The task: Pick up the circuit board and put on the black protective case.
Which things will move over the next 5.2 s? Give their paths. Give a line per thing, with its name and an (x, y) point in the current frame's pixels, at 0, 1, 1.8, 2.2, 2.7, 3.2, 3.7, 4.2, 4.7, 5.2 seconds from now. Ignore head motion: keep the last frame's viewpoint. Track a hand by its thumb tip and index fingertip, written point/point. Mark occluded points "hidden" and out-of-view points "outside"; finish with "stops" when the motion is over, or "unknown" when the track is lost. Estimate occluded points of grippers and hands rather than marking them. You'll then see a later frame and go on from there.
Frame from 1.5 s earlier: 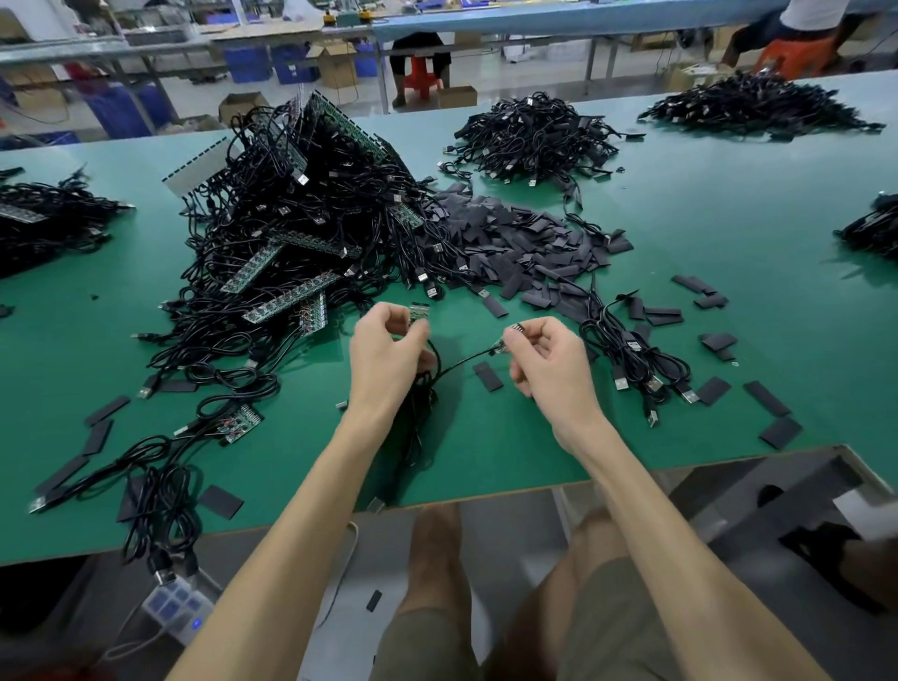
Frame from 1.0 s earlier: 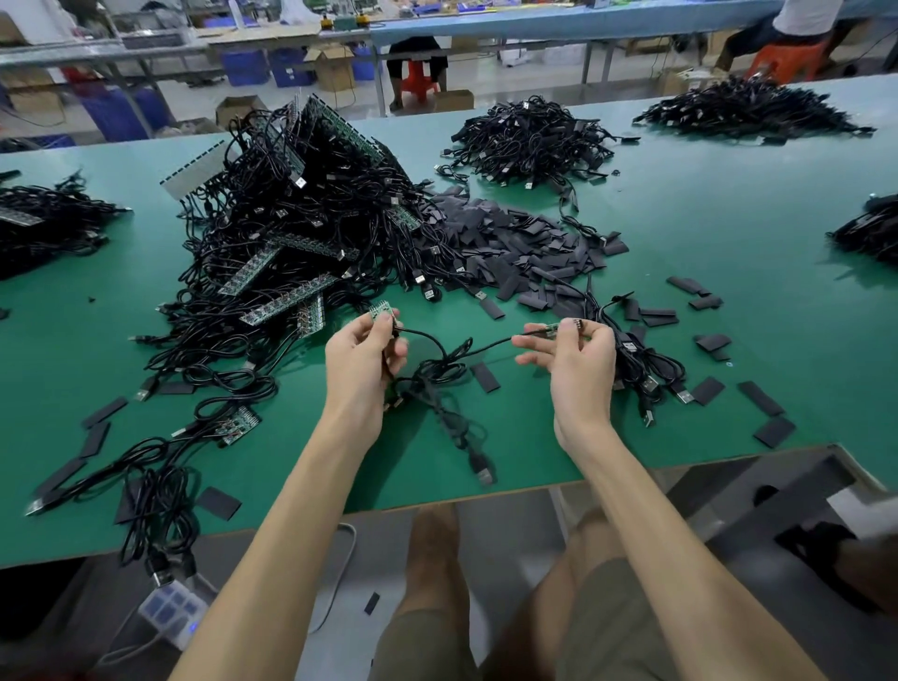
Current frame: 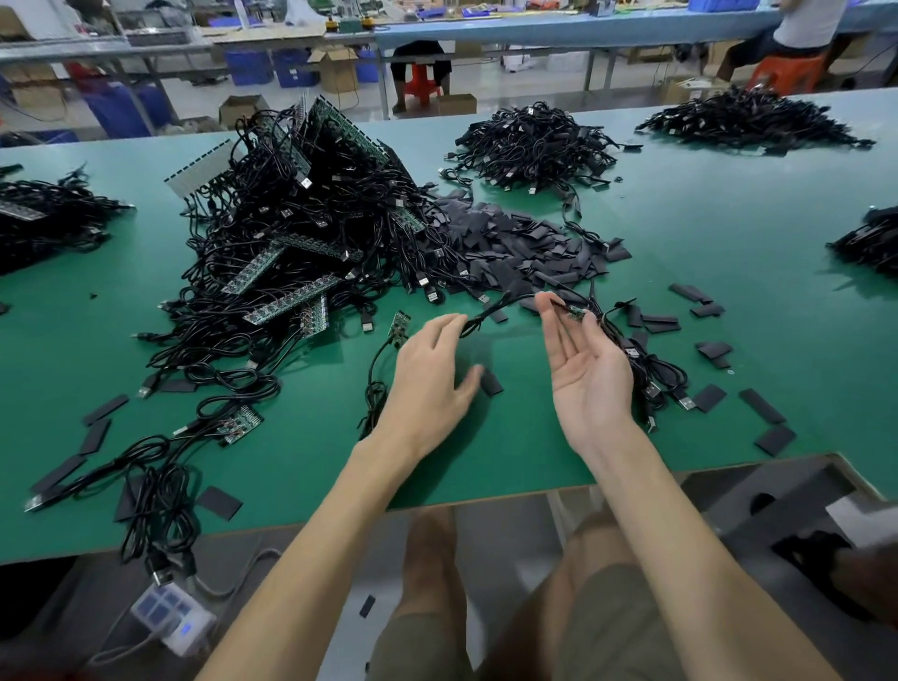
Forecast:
black USB cable with circuit board: (491, 310) (432, 434) (422, 424) (421, 427) (420, 431) (420, 432) (419, 433) (422, 427) stops
black USB cable with circuit board: (410, 384) (369, 387) stops
black protective sleeve: (490, 382) (490, 382) (516, 386) (514, 350) (512, 344) (513, 347) (497, 354) (499, 355) (488, 362) (488, 364)
left hand: (478, 364)/(462, 313) (462, 336)/(479, 349) (460, 336)/(471, 354) (466, 337)/(472, 361) (464, 339)/(472, 364) (460, 345)/(462, 371) (469, 347)/(472, 368) (464, 351)/(468, 355) (468, 352)/(468, 359) (470, 356)/(470, 362)
right hand: (583, 317)/(551, 307) (489, 354)/(498, 333) (503, 348)/(513, 344) (500, 351)/(501, 340) (506, 347)/(501, 341) (504, 351)/(498, 340) (492, 361)/(483, 346) (492, 362)/(484, 347) (475, 366)/(478, 351) (480, 363)/(480, 355)

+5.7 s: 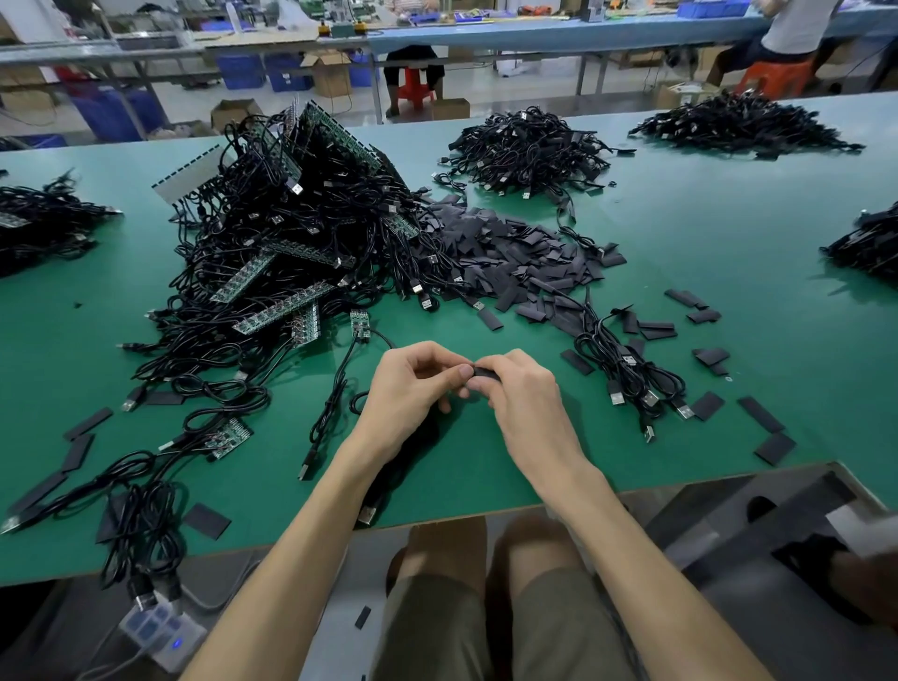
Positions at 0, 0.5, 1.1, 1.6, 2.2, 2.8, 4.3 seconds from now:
black USB cable with circuit board: (420, 440) (417, 436) (418, 436) (419, 437) (453, 437) (544, 351) (633, 360)
black USB cable with circuit board: (359, 402) (359, 402) (359, 402) (359, 402) (359, 402) (359, 402) (476, 443)
black USB cable with circuit board: (328, 410) (328, 410) (328, 410) (328, 410) (328, 410) (328, 410) (363, 428)
black protective sleeve: (483, 372) (481, 360) (485, 362) (481, 364) (524, 347) hidden hidden
left hand: (468, 370)/(467, 371) (458, 360)/(457, 365) (464, 367)/(457, 369) (466, 370)/(461, 370) (494, 395)/(492, 407) (538, 309)/(540, 324) (483, 368)/(480, 372)
right hand: (473, 375)/(474, 367) (485, 366)/(497, 353) (487, 368)/(500, 364) (490, 357)/(495, 366) (544, 333)/(534, 353) (484, 367)/(485, 370) (493, 365)/(496, 365)

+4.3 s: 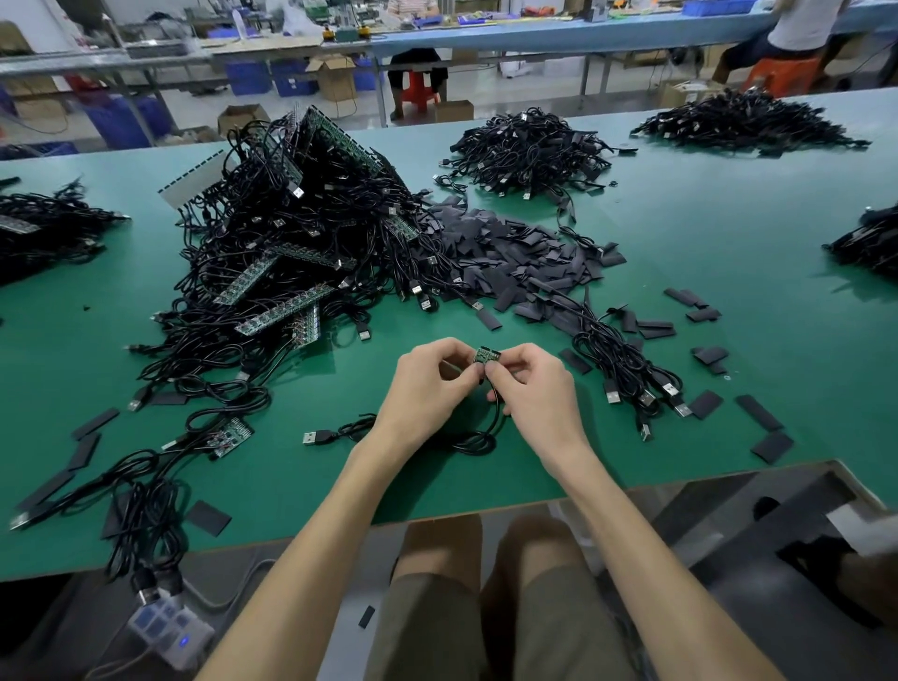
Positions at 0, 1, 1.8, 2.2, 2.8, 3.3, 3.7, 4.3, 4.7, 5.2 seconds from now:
black USB cable with circuit board: (470, 441) (471, 451) (468, 458) (456, 464) (439, 453) (458, 428) (439, 433) (434, 439) stops
black USB cable with circuit board: (361, 427) (355, 434) (351, 434) (336, 442) (334, 447) (325, 428) stops
black protective sleeve: (488, 319) (488, 319) (488, 319) (488, 319) (488, 319) (488, 319) (488, 319) (492, 354) (479, 345) (473, 354)
left hand: (480, 368)/(476, 372) (475, 370)/(466, 375) (471, 375)/(471, 373) (465, 378)/(459, 379) (462, 372)/(456, 373) (481, 346)/(478, 328) (458, 358)/(469, 368) (457, 356)/(468, 359) (456, 356)/(470, 360) (457, 356)/(467, 369)
right hand: (490, 365)/(492, 364) (485, 365)/(491, 374) (484, 368)/(492, 371) (478, 374)/(489, 381) (487, 368)/(495, 380) (507, 348)/(507, 351) (511, 350)/(506, 318) (493, 352)/(506, 339) (488, 344)/(490, 345) (478, 357)/(473, 347)

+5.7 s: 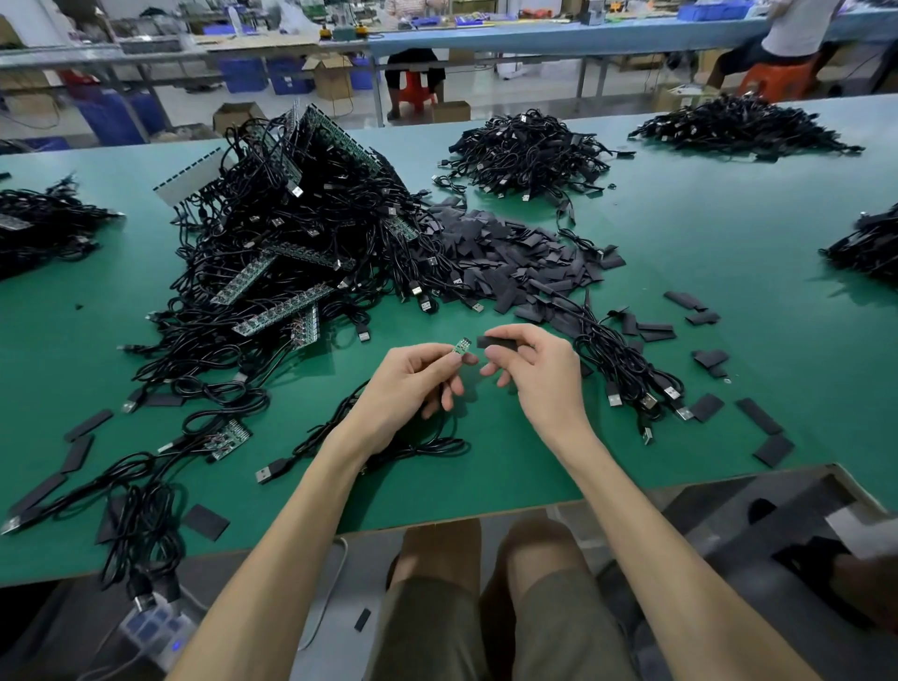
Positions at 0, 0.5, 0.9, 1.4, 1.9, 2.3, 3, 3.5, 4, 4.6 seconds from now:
black protective sleeve: (497, 343) (494, 349) (489, 351) (484, 353) (480, 359) (481, 356) (493, 350) (491, 352) (481, 365) (477, 366)
left hand: (459, 354)/(474, 363) (456, 357)/(467, 375) (446, 354)/(467, 360) (443, 355)/(463, 365) (454, 357)/(451, 367) (452, 361)/(458, 366) (456, 359)/(459, 389) (457, 361)/(463, 384) (453, 366)/(451, 379) (458, 366)/(452, 383)
right hand: (493, 355)/(489, 340) (491, 358)/(485, 343) (495, 363)/(477, 349) (483, 363)/(470, 350) (470, 370)/(463, 357) (475, 366)/(470, 350) (480, 361)/(476, 344) (477, 361)/(479, 346) (468, 376)/(464, 360) (471, 371)/(467, 362)

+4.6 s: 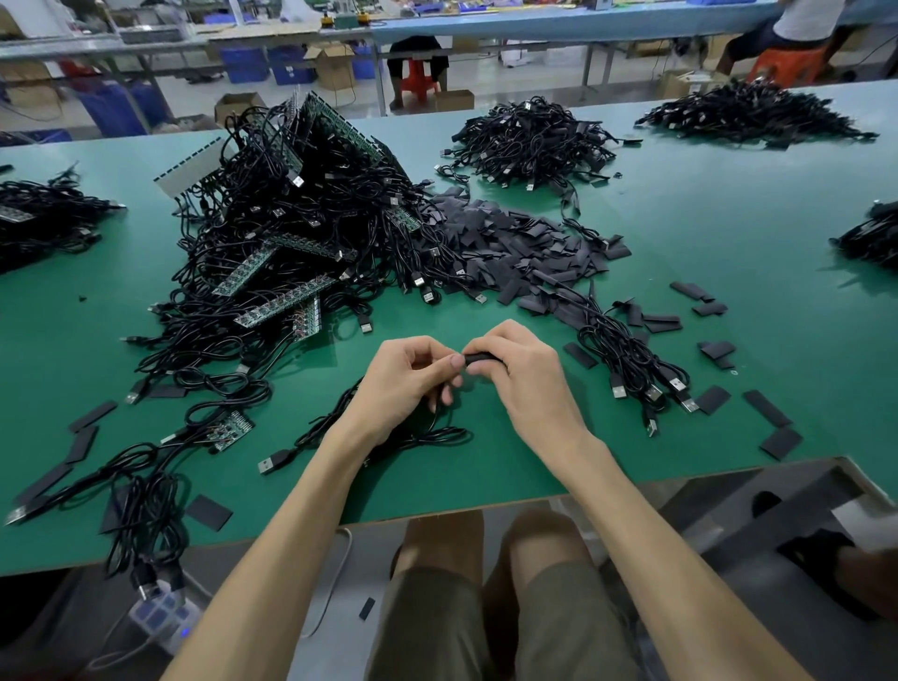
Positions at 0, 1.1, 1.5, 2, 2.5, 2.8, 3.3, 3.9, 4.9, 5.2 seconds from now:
black USB cable with circuit board: (434, 437) (433, 439) (433, 441) (433, 440) (432, 438) (432, 425) (451, 408) (596, 310) (625, 342) hidden
black protective sleeve: (481, 358) (483, 351) (483, 355) (478, 353) (482, 348) (492, 334) (511, 325) hidden hidden hidden
left hand: (461, 357)/(456, 375) (458, 358)/(457, 373) (460, 361)/(456, 378) (461, 357)/(454, 375) (459, 356)/(455, 371) (468, 354)/(460, 374) (476, 381)/(471, 389) (583, 285)/(589, 295) (431, 346)/(418, 352) (432, 347)/(422, 354)
right hand: (475, 363)/(470, 354) (470, 365)/(478, 350) (470, 369)/(478, 356) (485, 340)/(475, 349) (490, 330)/(475, 348) (484, 342)/(480, 352) (513, 324)/(498, 337) (499, 365)/(499, 363) (484, 316)/(510, 281) (494, 323)/(501, 312)

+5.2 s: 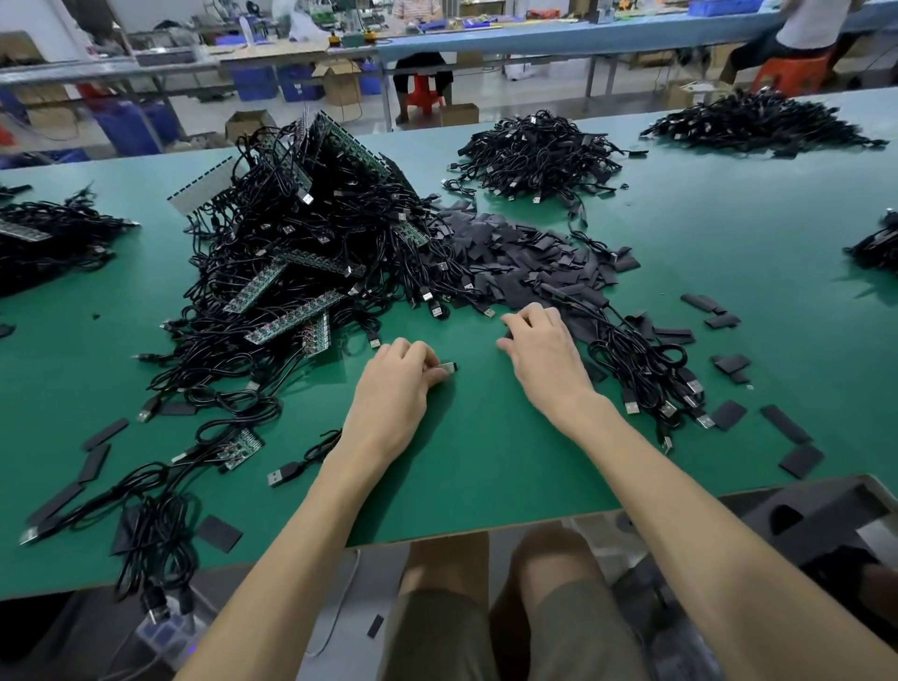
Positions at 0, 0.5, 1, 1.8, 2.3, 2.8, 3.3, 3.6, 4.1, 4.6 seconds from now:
black USB cable with circuit board: (327, 444) (327, 443) (329, 443) (327, 445) (325, 448) (322, 451) (322, 451) (324, 449) (342, 432) (338, 432)
black protective sleeve: hidden (508, 353) (476, 370) (473, 370) (484, 366) (484, 371) (480, 375) (473, 382) (493, 365) (482, 374)
left hand: (441, 363)/(431, 369) (429, 352)/(429, 368) (438, 352)/(432, 375) (439, 370)/(431, 390) (425, 368)/(425, 386) (433, 364)/(421, 399) (436, 370)/(421, 398) (439, 374)/(429, 399) (444, 374)/(443, 361) (445, 377)/(445, 374)
right hand: (504, 338)/(510, 327) (527, 331)/(511, 338) (472, 380)/(467, 361) (464, 377)/(459, 364) (474, 375)/(466, 363) (477, 380)/(467, 371) (474, 385)/(463, 371) (462, 393)/(455, 379) (483, 375)/(479, 359) (468, 383)/(462, 368)

